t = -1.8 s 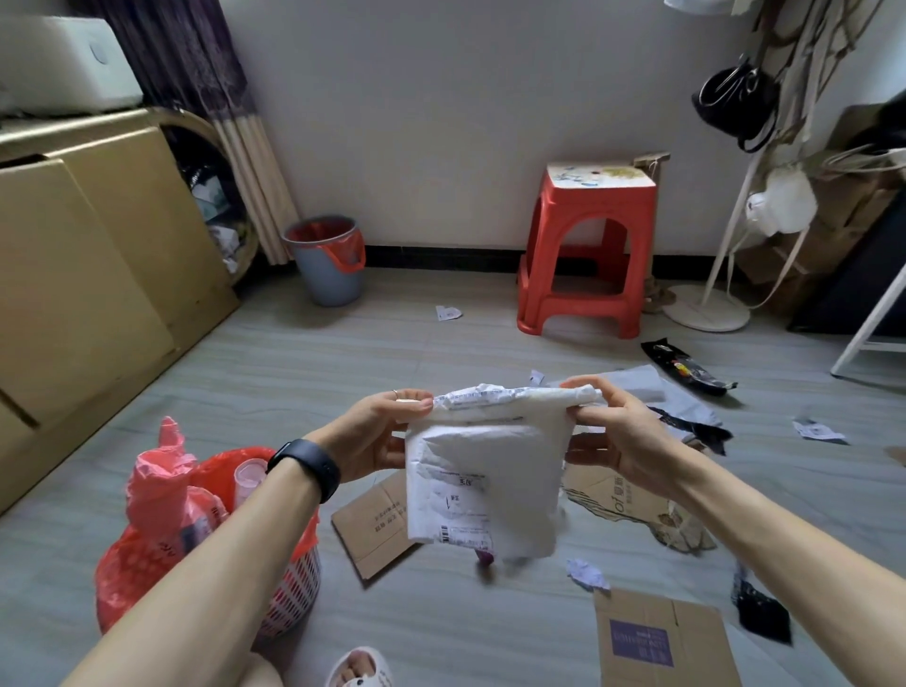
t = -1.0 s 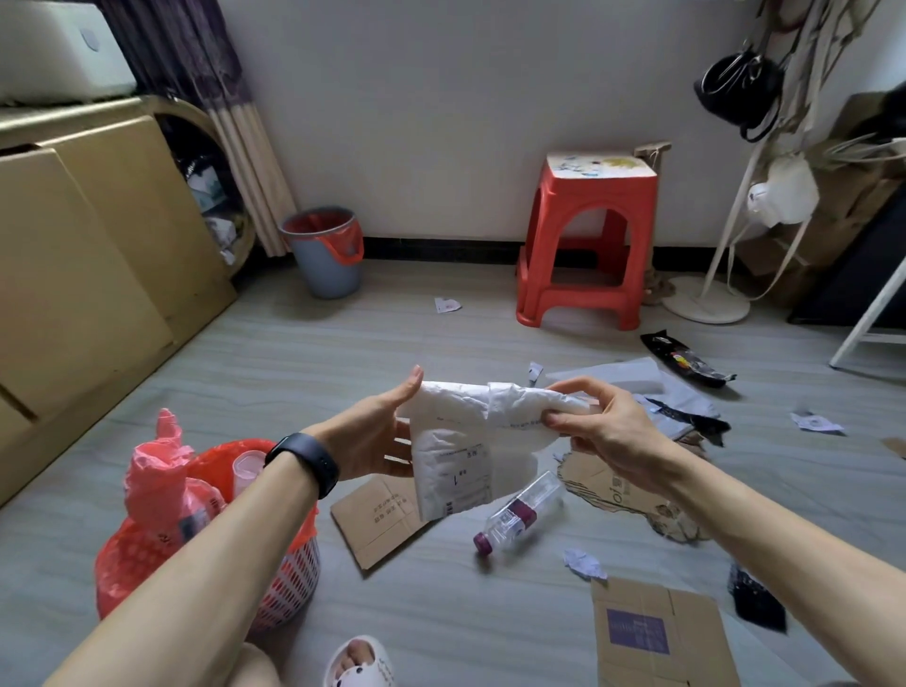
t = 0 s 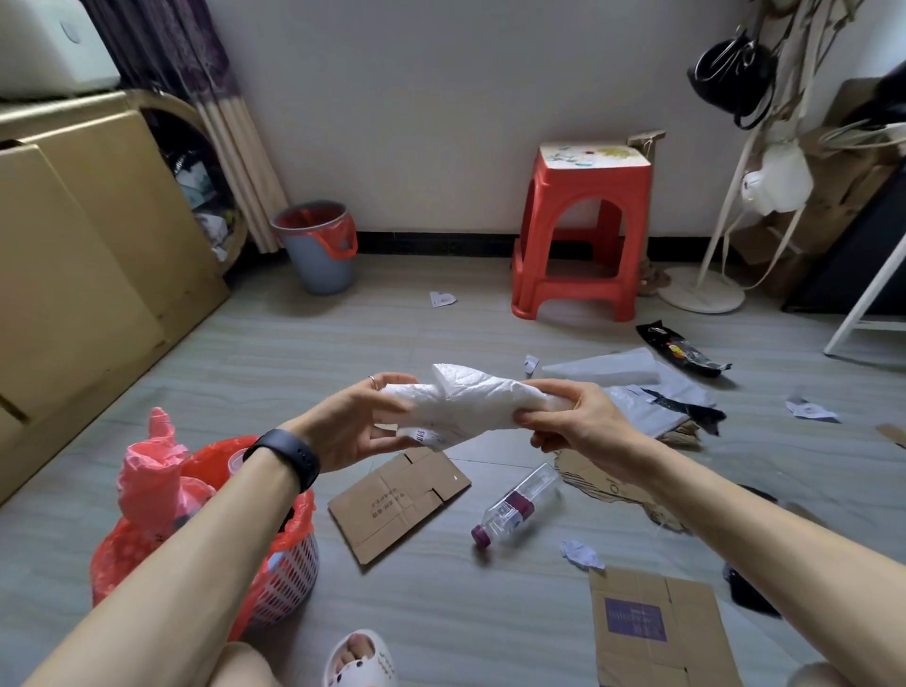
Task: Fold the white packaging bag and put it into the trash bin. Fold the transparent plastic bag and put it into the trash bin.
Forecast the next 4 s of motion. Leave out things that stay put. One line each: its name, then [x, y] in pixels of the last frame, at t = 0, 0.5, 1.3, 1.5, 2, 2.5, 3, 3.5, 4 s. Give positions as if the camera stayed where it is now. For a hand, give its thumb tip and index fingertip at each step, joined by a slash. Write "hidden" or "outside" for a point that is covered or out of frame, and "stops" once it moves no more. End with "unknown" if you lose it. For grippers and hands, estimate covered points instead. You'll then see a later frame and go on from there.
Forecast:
white packaging bag: [467, 404] [408, 397] [218, 499] [217, 533] [225, 574] [251, 547] hidden hidden hidden
left hand: [416, 413]/[424, 389] [353, 419]/[355, 384] [131, 572]/[144, 547] [139, 576]/[116, 553] [147, 598]/[83, 575] [222, 514]/[202, 482] [620, 435]/[632, 397] [769, 565]/[783, 541] [754, 588]/[748, 544]
right hand: [516, 420]/[508, 393] [483, 403]/[481, 407] [271, 450]/[275, 448] [240, 483]/[243, 475] [235, 548]/[258, 540] [324, 524]/[323, 481] [796, 483]/[787, 463] outside [793, 616]/[830, 626]

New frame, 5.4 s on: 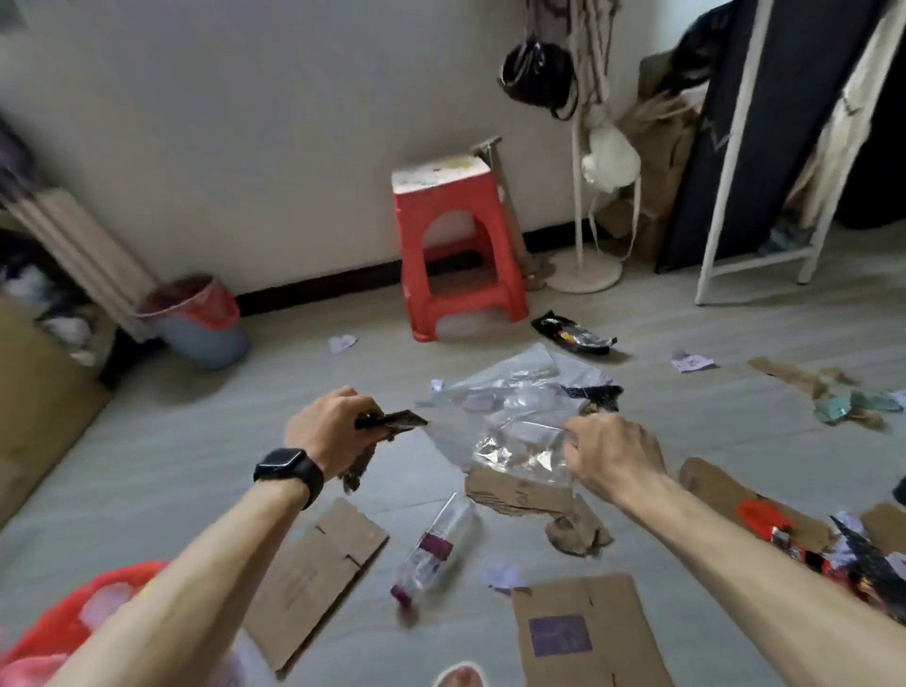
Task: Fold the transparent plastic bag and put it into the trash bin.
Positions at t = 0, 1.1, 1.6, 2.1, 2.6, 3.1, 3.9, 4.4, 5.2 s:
transparent plastic bag: [507, 432] [265, 515] [285, 442] [348, 463] [357, 453] [377, 519] [364, 525] [360, 506] [352, 507]
left hand: [393, 424]/[381, 424] outside/[41, 682] [161, 498]/[165, 495] [212, 447]/[223, 435] [227, 485]/[242, 476] [213, 491]/[198, 494] [192, 478]/[229, 465] [213, 499]/[215, 480] [196, 479]/[202, 469]
right hand: [578, 433]/[581, 451] [278, 518]/[293, 513] [327, 485]/[323, 477] [393, 419]/[392, 426] [388, 432]/[396, 431] [400, 432]/[390, 424] [398, 437]/[394, 432] [400, 446]/[396, 431] [407, 417]/[392, 422]

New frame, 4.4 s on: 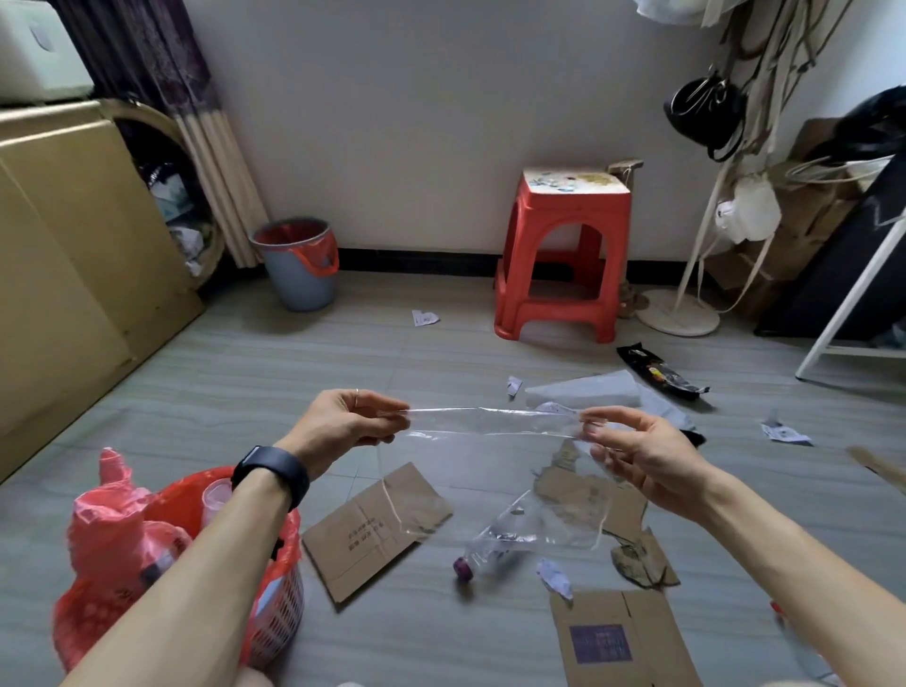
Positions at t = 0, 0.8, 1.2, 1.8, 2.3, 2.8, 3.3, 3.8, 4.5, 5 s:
transparent plastic bag: [493, 477] [483, 477] [481, 477] [483, 456] [496, 477] [504, 469] [492, 472] [490, 461] [491, 444] [480, 445]
left hand: [405, 430]/[409, 413] [391, 408]/[404, 401] [398, 424]/[397, 396] [400, 424]/[402, 410] [402, 429]/[410, 421] [404, 460]/[407, 425] [408, 430]/[408, 423] [400, 446]/[404, 419] stops
right hand: [586, 434]/[577, 419] [590, 410]/[574, 410] [580, 439]/[572, 417] [578, 435]/[573, 412] [589, 420]/[574, 416] [592, 430]/[592, 415] [587, 435]/[579, 425] [577, 431]/[574, 416] [572, 433]/[573, 403] [561, 428]/[555, 421]

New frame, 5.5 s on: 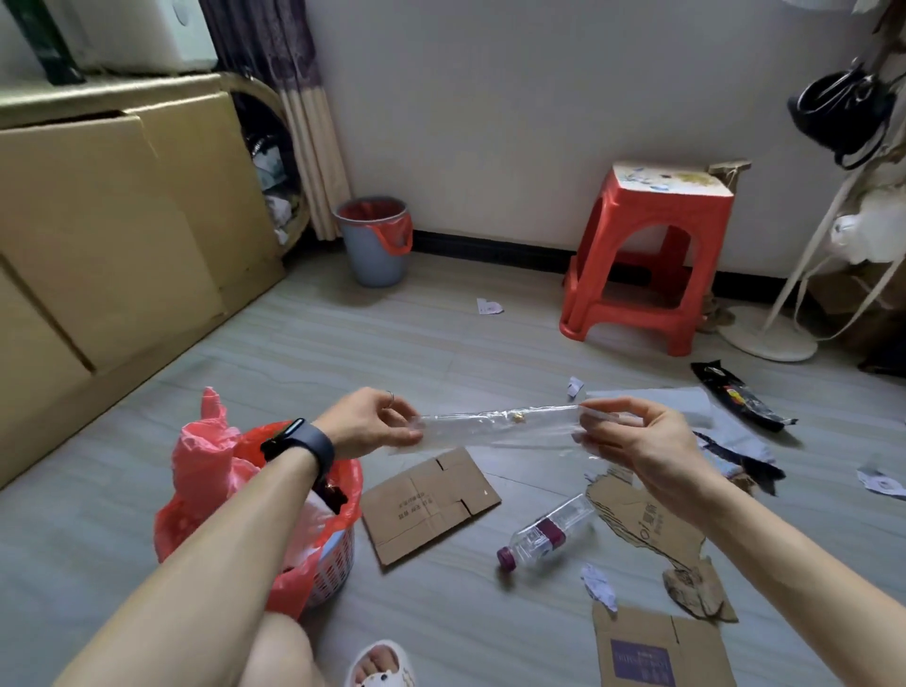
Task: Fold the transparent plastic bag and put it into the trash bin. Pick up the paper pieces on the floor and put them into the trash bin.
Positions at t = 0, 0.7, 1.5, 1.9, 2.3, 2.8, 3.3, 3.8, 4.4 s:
transparent plastic bag: [498, 426] [319, 457] [333, 500] stops
white paper scrap: [488, 306] [488, 306] [488, 306] [488, 306] [488, 306] [488, 306] [488, 306] [492, 328] [534, 407]
small white paper scrap: [575, 387] [575, 387] [575, 387] [575, 387] [575, 387] [575, 387] [550, 365] [550, 364] hidden
left hand: [421, 436]/[418, 423] [208, 572]/[195, 541] [245, 535]/[235, 498] [427, 403]/[430, 355] [515, 370]/[519, 338] [511, 390]/[514, 376] [487, 321]/[485, 307] [498, 334]/[493, 328] [528, 411]/[537, 412]
right hand: [583, 421]/[582, 412] [327, 405]/[300, 422] [379, 481]/[369, 440] [572, 445]/[563, 415] [654, 434]/[649, 410] [570, 395]/[574, 380] [543, 379]/[553, 359] [542, 373]/[547, 359] [610, 411]/[607, 417]

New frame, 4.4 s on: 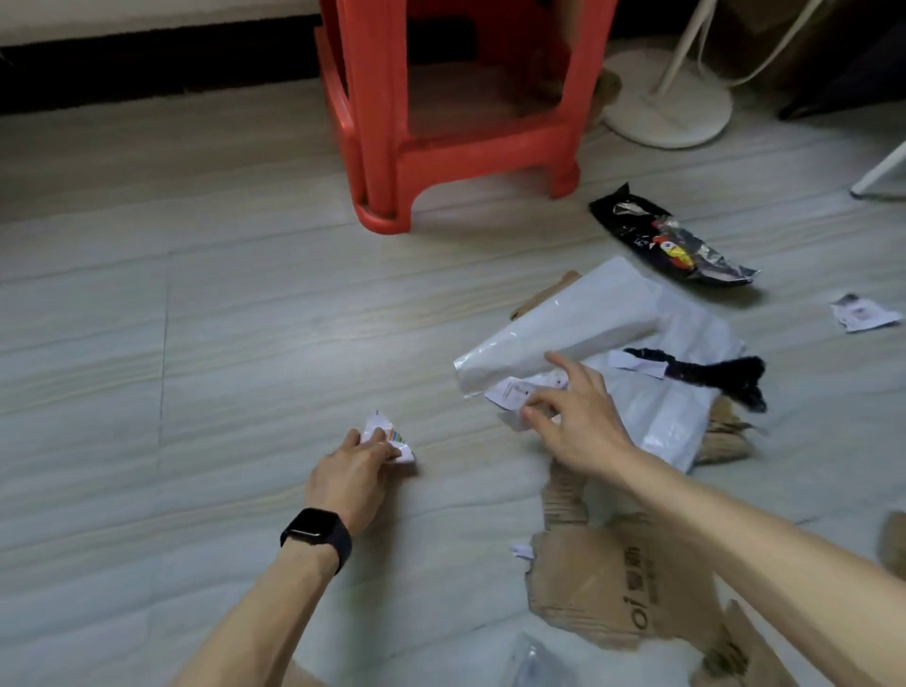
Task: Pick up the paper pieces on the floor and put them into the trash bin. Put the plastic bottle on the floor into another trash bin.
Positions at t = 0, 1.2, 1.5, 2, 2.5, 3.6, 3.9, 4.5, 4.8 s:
white paper scrap: [386, 439] [540, 585] [491, 561] hidden hidden outside hidden hidden hidden
printed white paper pieces: [521, 392] [602, 403] [618, 413] hidden hidden hidden outside hidden hidden
black plastic strip with label: [704, 373] [711, 404] [741, 518] hidden hidden hidden hidden hidden hidden
left hand: [378, 464]/[395, 446] [552, 602]/[522, 586] [491, 565]/[490, 538] unknown
right hand: [528, 410]/[524, 416] [639, 415]/[635, 408] [648, 442]/[651, 409] unknown

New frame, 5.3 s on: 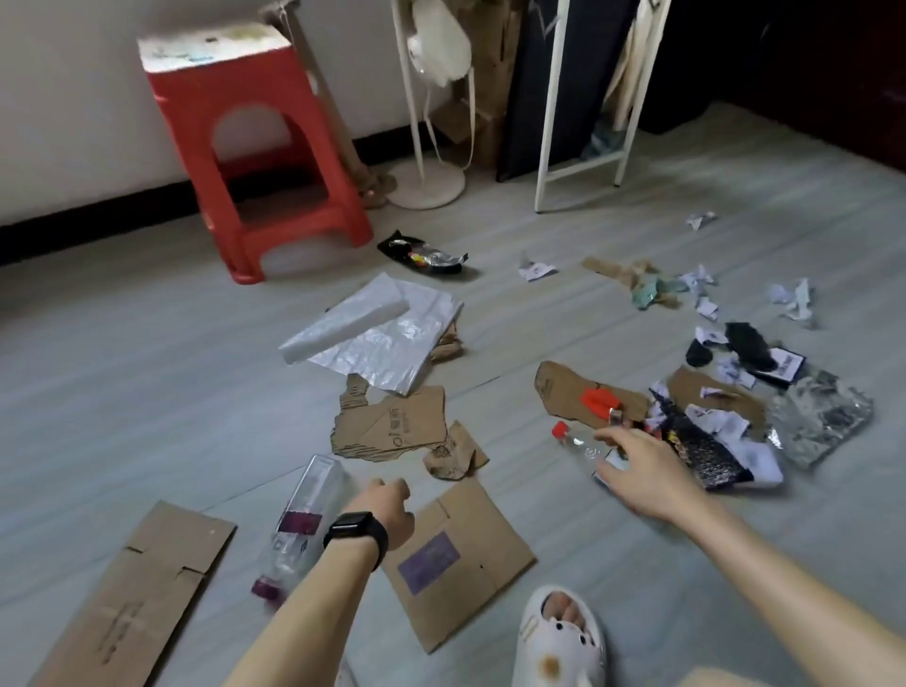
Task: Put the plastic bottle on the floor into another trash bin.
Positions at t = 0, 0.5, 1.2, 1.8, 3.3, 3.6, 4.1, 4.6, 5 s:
crumpled white paper piece: hidden hidden [413, 469] outside hidden hidden hidden hidden hidden
plastic bottle with red cap: [595, 455] [578, 464] [486, 483] outside [345, 486] [235, 418] hidden hidden outside
plastic bottle with purple cap: [297, 525] [297, 525] [297, 525] [297, 525] [295, 516] [94, 493] hidden hidden hidden
left hand: [409, 508]/[405, 490] [400, 519]/[395, 526] [421, 458]/[419, 465] outside [281, 563]/[262, 536] [87, 493]/[67, 492] unknown
right hand: [595, 460]/[593, 437] [578, 489]/[596, 448] [478, 496]/[480, 477] outside [329, 508]/[340, 459] [200, 442]/[242, 379] unknown

